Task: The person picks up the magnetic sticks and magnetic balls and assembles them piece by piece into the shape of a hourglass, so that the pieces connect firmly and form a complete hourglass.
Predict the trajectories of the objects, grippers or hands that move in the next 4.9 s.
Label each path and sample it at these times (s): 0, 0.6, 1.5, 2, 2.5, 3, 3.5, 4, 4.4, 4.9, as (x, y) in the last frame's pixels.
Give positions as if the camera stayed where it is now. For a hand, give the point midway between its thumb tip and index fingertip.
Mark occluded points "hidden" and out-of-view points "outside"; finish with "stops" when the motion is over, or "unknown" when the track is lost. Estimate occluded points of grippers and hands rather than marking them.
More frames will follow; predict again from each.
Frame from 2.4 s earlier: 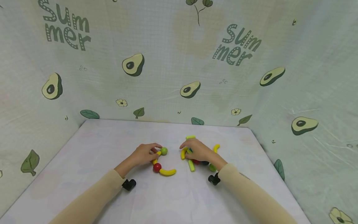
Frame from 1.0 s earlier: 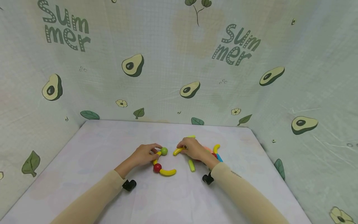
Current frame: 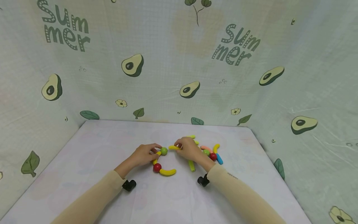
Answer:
yellow curved magnetic stick: (175, 148) (173, 151) (168, 151) (164, 153) stops
yellow curved magnetic stick: (156, 158) (156, 159) (153, 164) (151, 167) (150, 170) stops
red magnetic ball: (157, 167) (157, 167) (159, 172) (159, 175) stops
green magnetic ball: (164, 151) (164, 151) (159, 153) hidden hidden hidden hidden (155, 161) stops
right hand: (175, 150) (173, 154) (171, 153) (167, 154) (165, 155) (166, 156) (167, 156) (186, 158) (206, 164) (213, 171)

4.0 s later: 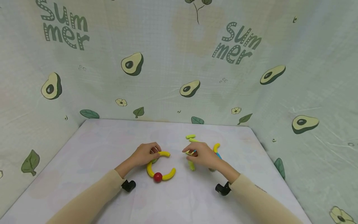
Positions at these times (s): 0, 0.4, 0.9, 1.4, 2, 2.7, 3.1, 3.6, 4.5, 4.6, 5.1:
green magnetic ball: (212, 169) (212, 169) (214, 167) (210, 166) (184, 159) (171, 158) stops
right hand: (186, 157) (206, 163) (213, 171) (209, 169) (182, 161) (169, 161) (169, 159) (169, 157) (175, 169) (175, 170) (174, 173)

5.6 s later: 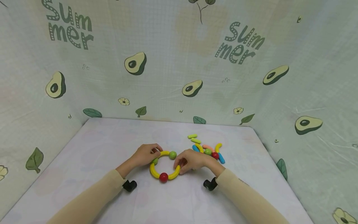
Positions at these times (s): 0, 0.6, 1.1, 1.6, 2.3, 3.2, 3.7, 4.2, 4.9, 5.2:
yellow curved magnetic stick: (175, 173) (175, 171) (175, 170) (177, 164) (176, 163) (176, 159) stops
yellow curved magnetic stick: (153, 172) (154, 172) (154, 172) (158, 173) (158, 173) (161, 171) (164, 173) stops
red magnetic ball: (163, 177) (164, 177) (165, 177) (170, 174) (170, 172) (172, 170) (175, 171) stops
left hand: (161, 155) (160, 155) (160, 154) (159, 155) (158, 156) (159, 156) (160, 162) stops
right hand: (178, 174) (177, 169) (175, 167) (176, 161) (175, 160) (175, 157) (177, 158) (177, 159) (178, 159) (181, 155)

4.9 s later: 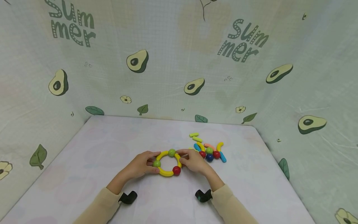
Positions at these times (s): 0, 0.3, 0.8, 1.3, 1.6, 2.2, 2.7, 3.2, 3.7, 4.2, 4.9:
short lime magnetic stick: (197, 139) (197, 139) (197, 139) (197, 139) (196, 139) (195, 135) (187, 139) (180, 143) (176, 146) stops
right hand: (178, 158) (182, 154) (198, 138) (197, 138) (197, 139) (196, 137) (187, 140) (180, 144) (177, 147) stops

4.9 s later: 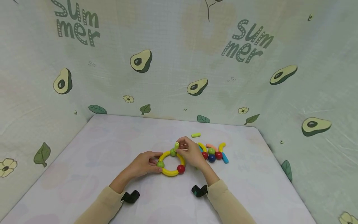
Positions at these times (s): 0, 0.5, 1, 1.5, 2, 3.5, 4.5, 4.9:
yellow curved magnetic stick: (164, 155) (163, 156) (163, 156) (161, 157) (160, 157) (161, 159) (156, 163) (156, 163)
yellow curved magnetic stick: (182, 159) (180, 155) hidden hidden hidden (176, 152) (169, 150) (169, 150)
yellow curved magnetic stick: (169, 174) (173, 172) (174, 171) (175, 170) (175, 170) (175, 171) (175, 168) (175, 168)
red magnetic ball: (181, 169) (183, 165) (183, 163) (182, 161) (181, 161) (182, 161) (177, 157) (177, 156)
green magnetic ball: (173, 152) (171, 151) (169, 151) (167, 150) (166, 151) (167, 151) (159, 153) (159, 153)
short lime magnetic stick: (176, 146) (173, 144) (170, 144) (167, 143) (166, 144) (167, 145) (159, 146) (158, 146)
left hand: (163, 164) (163, 164) (162, 163) (161, 161) (161, 157) (166, 145) (158, 147) (158, 147)
right hand: (177, 148) (173, 146) (171, 144) (167, 144) (166, 145) (177, 145) (194, 153) (194, 155)

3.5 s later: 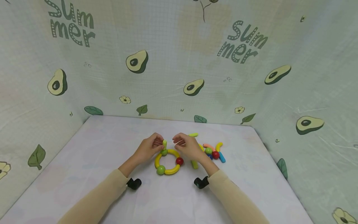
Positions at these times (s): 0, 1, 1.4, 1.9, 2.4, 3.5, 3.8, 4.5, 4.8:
yellow curved magnetic stick: (158, 159) (153, 164) (153, 164) (153, 164) (153, 164) (154, 166) stops
yellow curved magnetic stick: (173, 152) (166, 151) stops
yellow curved magnetic stick: (172, 171) (172, 168) (172, 168) (172, 168) (172, 168) (173, 169) (173, 169) (176, 165) (176, 165)
red magnetic ball: (180, 161) (174, 157) (175, 156) (175, 156) (175, 156) (175, 157) (175, 157) (176, 154) (176, 154)
green magnetic ball: (164, 152) (157, 154) stops
short lime magnetic stick: (164, 145) (156, 146) stops
short lime magnetic stick: hidden (192, 151) (191, 152) (190, 153) (189, 150) (179, 147) (177, 149) (176, 147) (176, 146)
left hand: (164, 146) (155, 148) stops
right hand: (174, 145) (191, 153) (191, 154) (190, 154) (189, 152) (179, 149) (178, 151) (177, 148) (177, 148)

